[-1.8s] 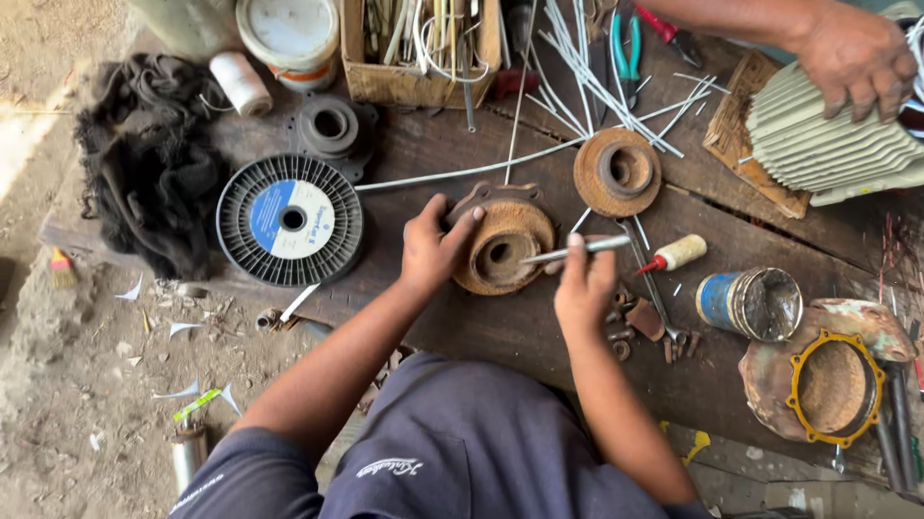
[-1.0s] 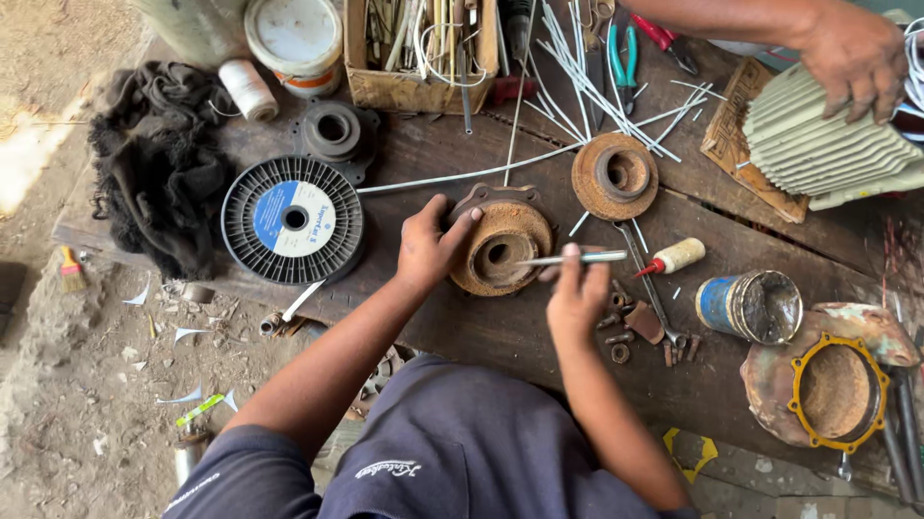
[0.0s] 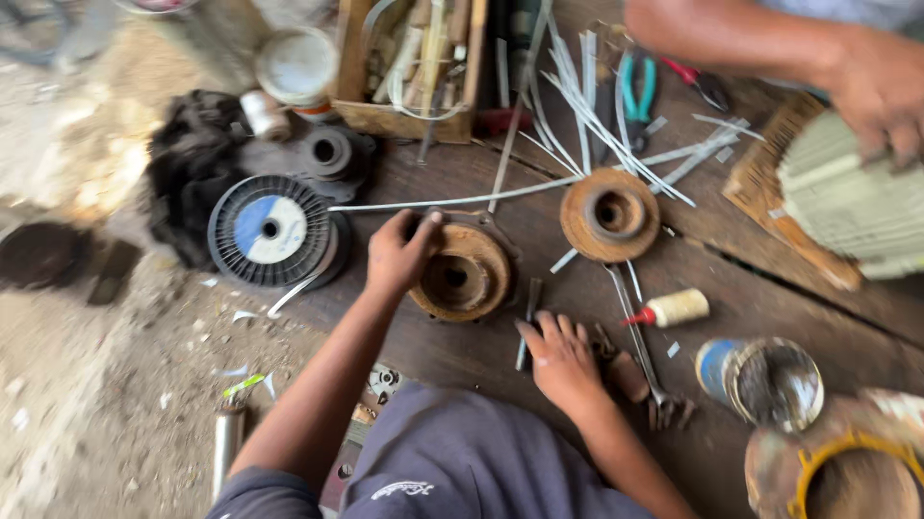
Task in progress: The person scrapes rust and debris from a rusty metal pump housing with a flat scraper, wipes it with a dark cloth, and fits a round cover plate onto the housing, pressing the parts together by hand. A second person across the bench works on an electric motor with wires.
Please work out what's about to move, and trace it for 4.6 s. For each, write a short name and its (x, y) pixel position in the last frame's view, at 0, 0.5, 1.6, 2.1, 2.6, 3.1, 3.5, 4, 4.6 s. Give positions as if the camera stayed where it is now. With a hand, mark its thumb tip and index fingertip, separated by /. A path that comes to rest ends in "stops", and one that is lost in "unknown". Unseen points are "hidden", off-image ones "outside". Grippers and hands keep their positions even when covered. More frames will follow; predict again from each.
rusty round pump housing: (459, 267) (452, 287) (276, 409) (416, 320) (437, 308) (437, 299) (429, 300) stops
dark wiping cloth: (188, 161) (188, 161) (188, 161) (188, 161) (188, 161) (188, 161) (219, 162) (134, 190) (255, 329)
left hand: (440, 216)/(434, 227) (441, 225)/(427, 245) (176, 368)/(247, 367) (406, 239)/(392, 256) (432, 231)/(410, 240) (387, 323)/(388, 296) (203, 155)/(173, 153) (44, 191)/(46, 189) (89, 363)/(115, 328)
right hand: (536, 344)/(522, 320) (480, 271)/(488, 255) (361, 405)/(341, 383) (456, 280)/(450, 263) (480, 277)/(491, 248) (504, 270)/(509, 246) (519, 250)/(525, 227) (505, 235)/(506, 215) (326, 353)/(288, 282)

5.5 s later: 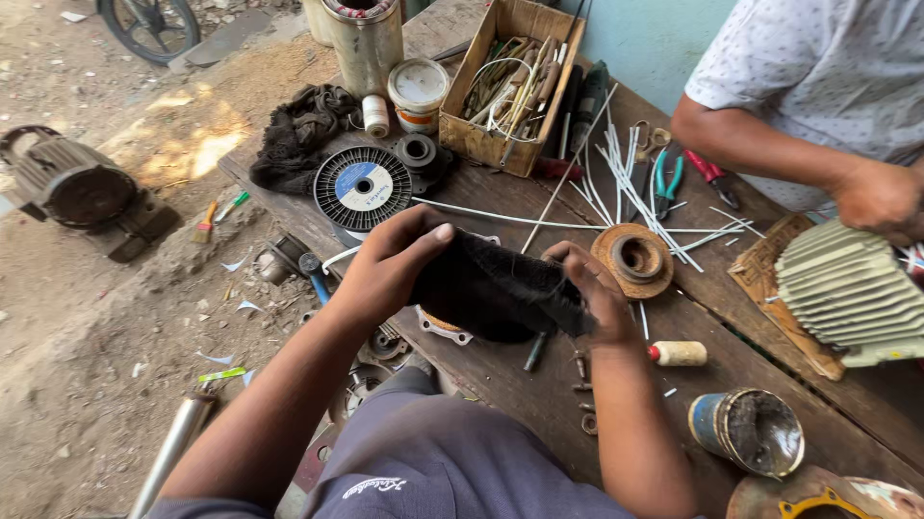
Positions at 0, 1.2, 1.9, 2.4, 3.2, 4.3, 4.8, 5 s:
rusty round pump housing: (445, 314) (480, 295) (483, 304) (486, 303) (486, 300) (494, 306) (487, 314) (486, 314)
dark wiping cloth: (498, 288) (487, 303) (517, 319) (525, 314) (490, 361) (527, 360) (496, 366) (500, 371)
left hand: (446, 232)/(450, 239) (446, 249)/(443, 245) (453, 265)/(449, 257) (455, 264)/(449, 257) (455, 263)/(445, 257) (453, 286)/(441, 274) (440, 320)/(419, 312) (439, 319)/(418, 308)
right hand: (567, 266)/(545, 260) (465, 319)/(462, 294) (500, 319)/(494, 311) (494, 339)/(491, 303) (480, 342)/(476, 315) (537, 324)/(547, 317) (488, 356)/(497, 336) (489, 372)/(484, 354)

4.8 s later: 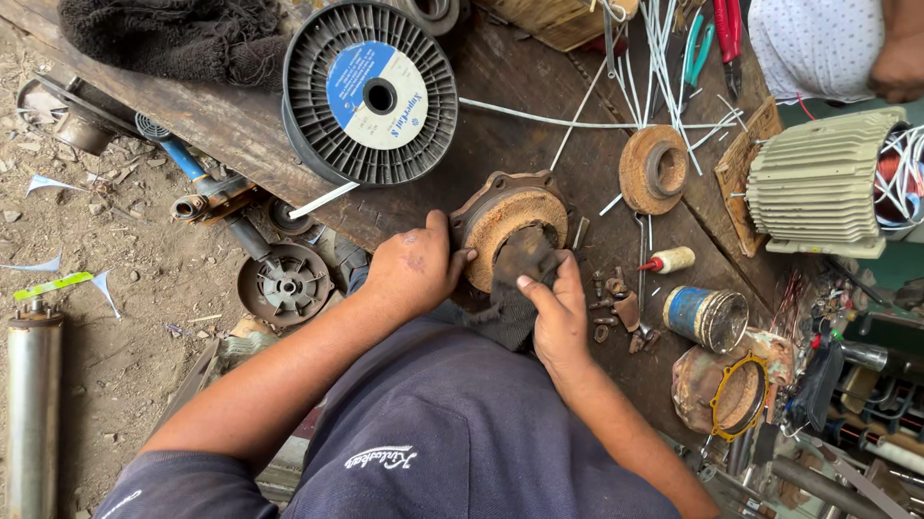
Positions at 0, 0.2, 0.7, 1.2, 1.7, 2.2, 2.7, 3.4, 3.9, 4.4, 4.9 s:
rusty round pump housing: (510, 231) (510, 232) (509, 232) (510, 233) (500, 233) (500, 233) (481, 238) (534, 225) (534, 209) (558, 211) (559, 235)
flat metal scraper: (577, 242) (577, 242) (577, 242) (577, 242) (577, 242) (577, 242) (577, 242) (643, 264) (653, 279) (583, 257) (561, 282)
dark wiping cloth: (520, 285) (522, 287) (545, 260) (621, 294) (392, 64) (247, 82) stops
left hand: (472, 253)/(433, 238) (472, 252)/(432, 234) (473, 256)/(452, 200) (488, 283)/(465, 201) (336, 125)/(328, 85) (228, 28)/outside (494, 203)/(459, 169) (536, 191)/(499, 202) (520, 158)/(509, 172) (550, 170)/(536, 175) (548, 201)/(523, 203)
right hand: (525, 285)/(534, 263) (521, 298)/(516, 281) (541, 295)/(537, 275) (678, 281)/(680, 239) (548, 278)/(555, 228) (603, 295)/(612, 274) (576, 300)/(576, 275) (639, 258)/(638, 242) (649, 286)/(667, 271) (613, 287)/(586, 261) (592, 323)/(554, 286)

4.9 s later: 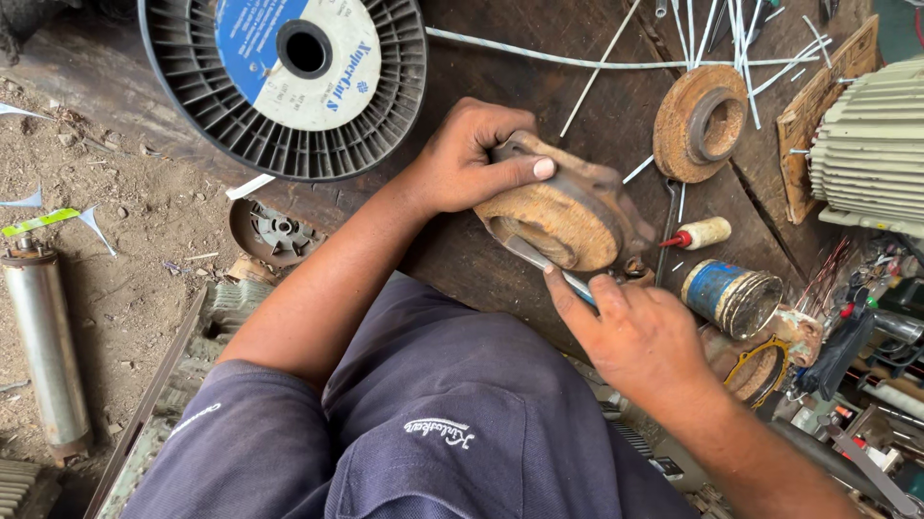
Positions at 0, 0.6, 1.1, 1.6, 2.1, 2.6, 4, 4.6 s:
rusty round pump housing: (563, 206) (551, 231) (545, 230) (539, 227) (532, 224) (538, 235) (576, 240) (573, 243)
flat metal scraper: (557, 272) (524, 285) (520, 283) (510, 279) (505, 276) (499, 266) (550, 282) (538, 274)
left hand: (550, 168)/(520, 164) (539, 198)/(495, 184) (530, 200)/(490, 184) (520, 197)/(487, 182) (510, 190)/(474, 173) (516, 209)/(523, 152) (598, 251)/(558, 206) (596, 251)/(557, 207)
right hand: (593, 315)/(552, 268) (551, 332)/(525, 285) (542, 324)/(521, 286) (529, 315)/(511, 283) (522, 310)/(505, 277) (518, 302)/(503, 270) (569, 315)/(542, 276) (566, 315)/(542, 276)

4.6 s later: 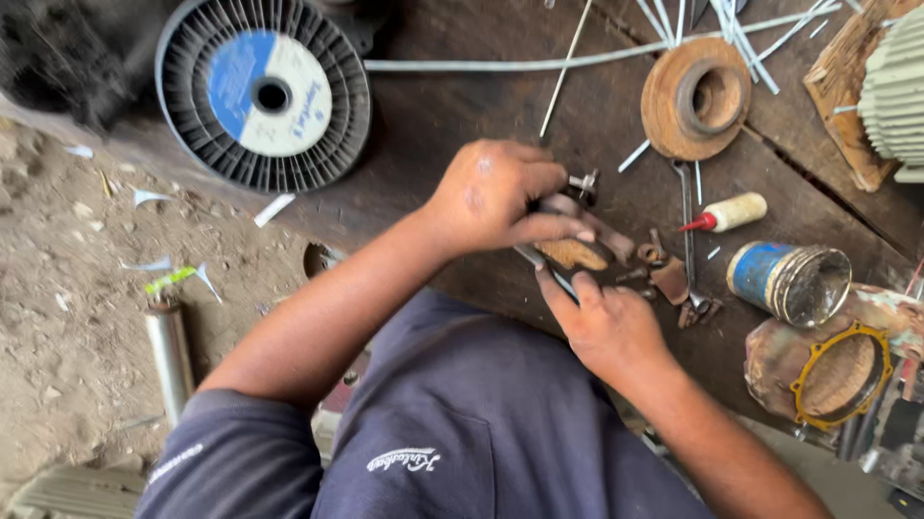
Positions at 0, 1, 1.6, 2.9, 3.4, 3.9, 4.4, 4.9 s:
rusty round pump housing: (563, 231) (554, 215) (594, 211) (584, 207) (581, 208) (578, 208) stops
flat metal scraper: (546, 270) (568, 272) (594, 259) (577, 243) (568, 245) (560, 247) (556, 245) (547, 241)
left hand: (578, 233)/(535, 197) (591, 263)/(611, 223) (621, 218)/(588, 187) (621, 225)/(584, 190) (618, 219)/(576, 186) (607, 217)/(580, 184) (602, 218)/(582, 180) (598, 216)/(577, 175)
right hand: (583, 310)/(551, 271) (579, 300)/(549, 270) (617, 293)/(589, 259) (611, 277)/(585, 248) (578, 271)/(570, 248) (573, 267)/(567, 247) (563, 269)/(556, 246) (555, 266)/(550, 245)

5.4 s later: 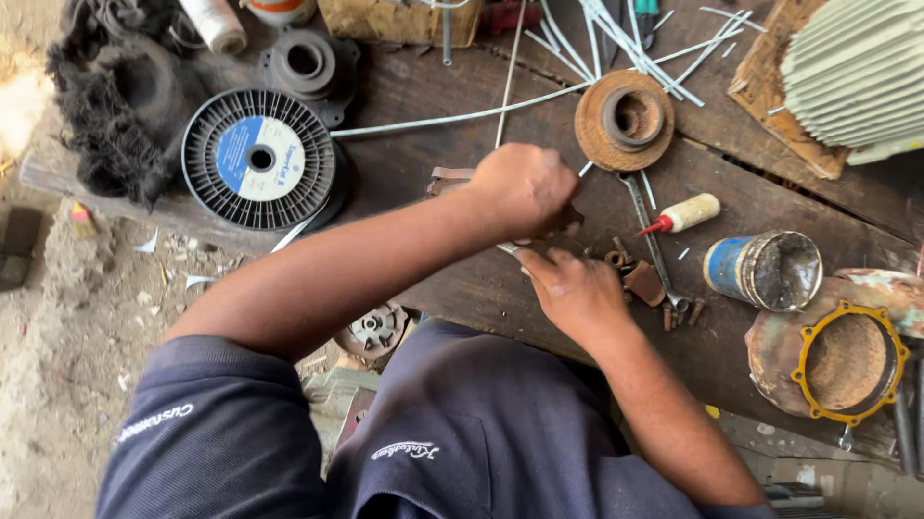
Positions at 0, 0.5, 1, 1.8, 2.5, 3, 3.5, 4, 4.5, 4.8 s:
rusty round pump housing: (508, 202) (545, 208) (557, 216) (558, 218) (554, 214) (540, 196) (520, 192) (534, 190) stops
flat metal scraper: (520, 255) (561, 242) (563, 254) (546, 258) (539, 256) (547, 252) (581, 244) (562, 235) (582, 235) (554, 239)
left hand: (572, 217)/(552, 198) (572, 211)/(535, 189) (579, 217)/(541, 204) (578, 220)/(540, 201) (573, 214)/(535, 193) (591, 217)/(588, 205) (545, 196)/(523, 171) (564, 188)/(525, 173) (562, 185)/(530, 171) (556, 183)/(527, 171)
right hand: (534, 271)/(524, 252) (590, 264)/(583, 260) (588, 279)/(566, 258) (568, 276)/(558, 262) (548, 270)/(541, 253) (564, 281)/(553, 248) (586, 252)/(591, 237) (564, 238)/(581, 223) (575, 244)/(595, 230) (561, 248)/(573, 232)

